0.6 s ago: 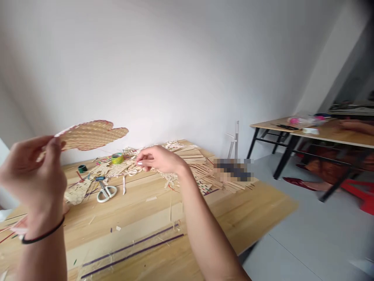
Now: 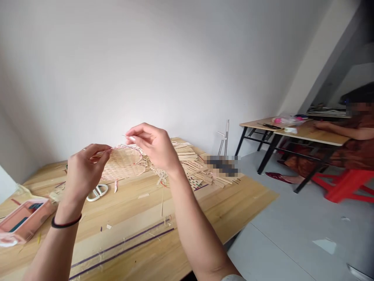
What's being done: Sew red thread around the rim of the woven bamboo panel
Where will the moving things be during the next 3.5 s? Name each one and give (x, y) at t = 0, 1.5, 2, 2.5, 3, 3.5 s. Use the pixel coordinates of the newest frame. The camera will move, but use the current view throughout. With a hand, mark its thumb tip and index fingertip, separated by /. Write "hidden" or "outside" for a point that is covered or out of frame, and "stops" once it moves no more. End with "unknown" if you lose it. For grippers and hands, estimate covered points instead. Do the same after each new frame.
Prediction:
woven bamboo panel: (123, 162) (130, 165) (126, 164) (121, 162) (118, 160) (116, 161)
sewing needle with red thread: (127, 137) (125, 136) (120, 141) (121, 145) (119, 148) (114, 147)
right hand: (130, 137)/(129, 137) (126, 141)/(127, 140) (124, 147)/(125, 147) (124, 152)/(125, 152) (125, 153)/(125, 152) (118, 151)/(118, 152)

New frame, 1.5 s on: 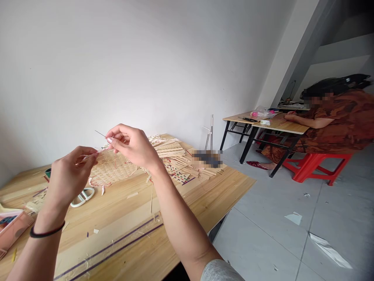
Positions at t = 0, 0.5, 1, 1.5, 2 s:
woven bamboo panel: (115, 166) (109, 165) (102, 163) (98, 162) (96, 163)
sewing needle with red thread: (103, 136) (99, 142) (100, 146) (97, 149) (91, 148)
left hand: (95, 156)/(95, 155) (93, 150)/(91, 152) (91, 148)/(89, 150) stops
right hand: (105, 141)/(107, 140) (103, 148)/(105, 147) (104, 153)/(105, 153) (105, 154)/(105, 153) (96, 152)/(96, 154)

